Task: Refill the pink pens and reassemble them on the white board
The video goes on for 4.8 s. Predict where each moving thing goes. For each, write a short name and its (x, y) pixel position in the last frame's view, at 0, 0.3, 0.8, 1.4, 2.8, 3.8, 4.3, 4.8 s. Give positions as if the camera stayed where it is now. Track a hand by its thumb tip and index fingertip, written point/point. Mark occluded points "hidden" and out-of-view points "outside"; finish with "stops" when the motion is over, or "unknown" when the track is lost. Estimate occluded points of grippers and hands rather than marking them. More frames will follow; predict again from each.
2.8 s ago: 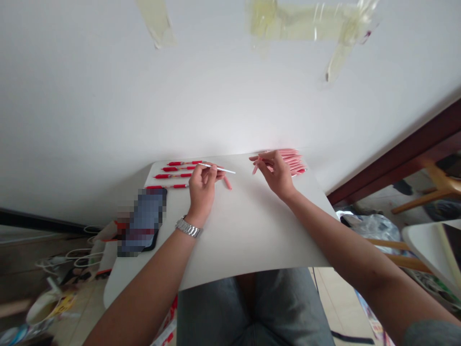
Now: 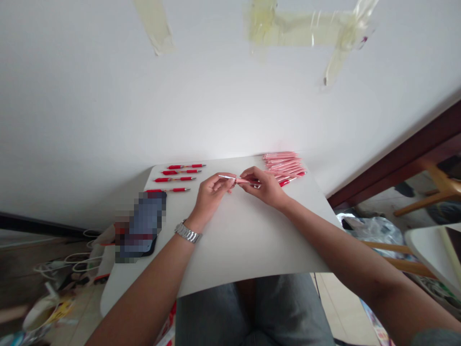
white pen refill: (231, 178) (232, 179) (235, 169) (237, 168) (232, 175) stops
left hand: (235, 181)/(236, 179) (235, 181)/(236, 179) (219, 174)/(221, 171) (214, 182)/(214, 179) (212, 178)/(215, 177) (217, 171)/(214, 170) (218, 172)/(215, 170) (225, 175)/(220, 170)
right hand: (241, 186)/(242, 179) (242, 185)/(243, 182) (245, 176)/(246, 175) (247, 175)/(247, 175) (241, 181)/(243, 181) stops

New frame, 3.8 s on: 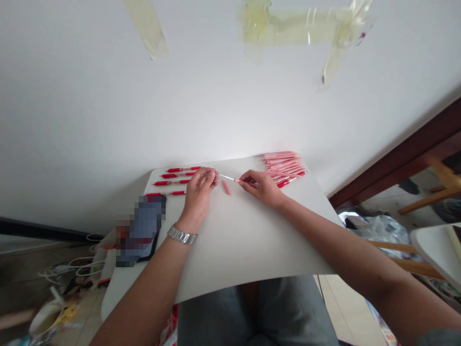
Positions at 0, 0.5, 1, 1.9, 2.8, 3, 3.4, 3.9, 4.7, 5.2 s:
pink pen lower barrel: (226, 187) (226, 187) (226, 187) (226, 187) (222, 186) (222, 186) (212, 178) (208, 172) (213, 173) (216, 174)
left hand: (216, 173)/(213, 172) (217, 174)/(214, 172) (224, 177)/(219, 173) (224, 184)/(226, 180) (223, 190)/(226, 183) (225, 190)/(227, 187) (216, 175)/(216, 174) (209, 171)/(204, 174) (216, 174)/(210, 173) (220, 176)/(215, 176)

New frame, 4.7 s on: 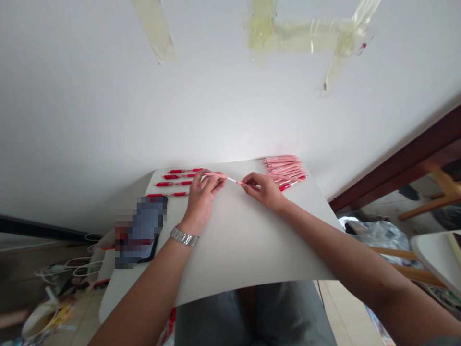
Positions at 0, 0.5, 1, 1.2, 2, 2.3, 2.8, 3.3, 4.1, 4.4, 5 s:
pink pen lower barrel: (217, 175) (220, 176) (227, 179) (228, 178) (224, 176) stops
left hand: (218, 175)/(213, 175) (222, 178)/(218, 178) (229, 181)/(224, 180) (229, 181)/(228, 179) (222, 176)/(223, 173) (222, 177)/(224, 175) (218, 174)/(218, 173) (219, 175)/(219, 174) (220, 176)/(221, 176) stops

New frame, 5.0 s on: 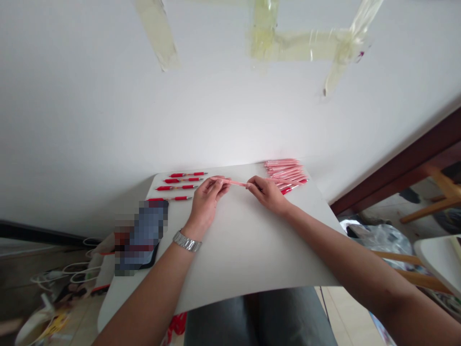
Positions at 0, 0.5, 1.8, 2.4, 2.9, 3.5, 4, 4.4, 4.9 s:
pink pen lower barrel: (225, 181) (226, 180) (225, 182) (232, 193) (247, 214) stops
left hand: (223, 180)/(224, 180) (222, 180)/(223, 180) (225, 182)/(223, 180) (238, 192)/(234, 191) (247, 197)/(247, 197) (246, 198)/(237, 192) stops
right hand: (247, 185)/(250, 189) (245, 189)/(245, 184) (252, 177)/(254, 178) (258, 172)/(257, 172) (251, 179)/(246, 178) (244, 190)/(245, 173) (243, 190)/(245, 178) stops

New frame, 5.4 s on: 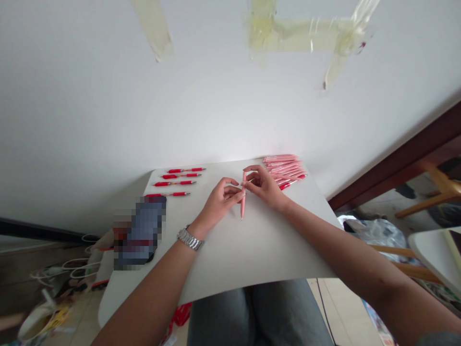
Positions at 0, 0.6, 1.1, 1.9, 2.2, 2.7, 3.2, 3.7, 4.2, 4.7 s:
pink pen upper barrel with clicker: (244, 183) (245, 180) (253, 175) (246, 183) (251, 180) (277, 165) (280, 163) (281, 163) hidden hidden
pink pen lower barrel: (243, 206) (243, 205) (261, 197) (228, 185) (240, 180) (265, 166) (268, 163) (270, 163) hidden hidden
left hand: (245, 193)/(238, 187) (246, 193)/(240, 188) (238, 184)/(235, 186) (236, 184)/(234, 182) (234, 184)/(231, 182) (228, 182)/(228, 184) stops
right hand: (242, 184)/(244, 173) (243, 183)/(246, 169) (253, 171)/(248, 161) (244, 187)/(240, 182) (249, 181)/(245, 180) (273, 165)/(267, 165) (279, 164)/(274, 163) (283, 164)/(277, 164) (284, 171)/(276, 165) (280, 169)/(274, 167)

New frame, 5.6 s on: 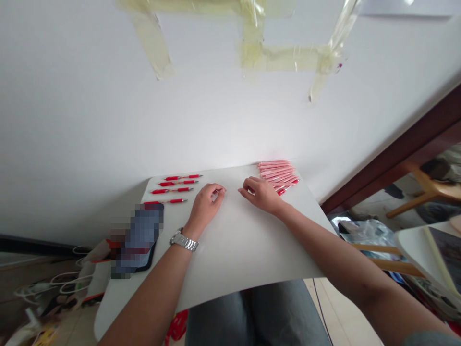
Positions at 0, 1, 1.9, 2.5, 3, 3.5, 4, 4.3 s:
red retractable pen: (165, 202) (165, 202) (168, 201) (186, 188) (233, 193) (239, 192) stops
left hand: (223, 190)/(225, 193) (224, 194)/(225, 193) (180, 202)/(184, 200) (203, 187)/(205, 180) (225, 179)/(223, 178) (232, 188)/(230, 184) (230, 187)/(233, 183) (230, 186)/(234, 183)
right hand: (240, 190)/(246, 193) (236, 196)/(244, 199) (237, 195)/(244, 198) (237, 195)/(244, 199) (240, 188)/(240, 197) (237, 192)/(236, 194) (238, 190)/(239, 201) (238, 192)/(239, 198)

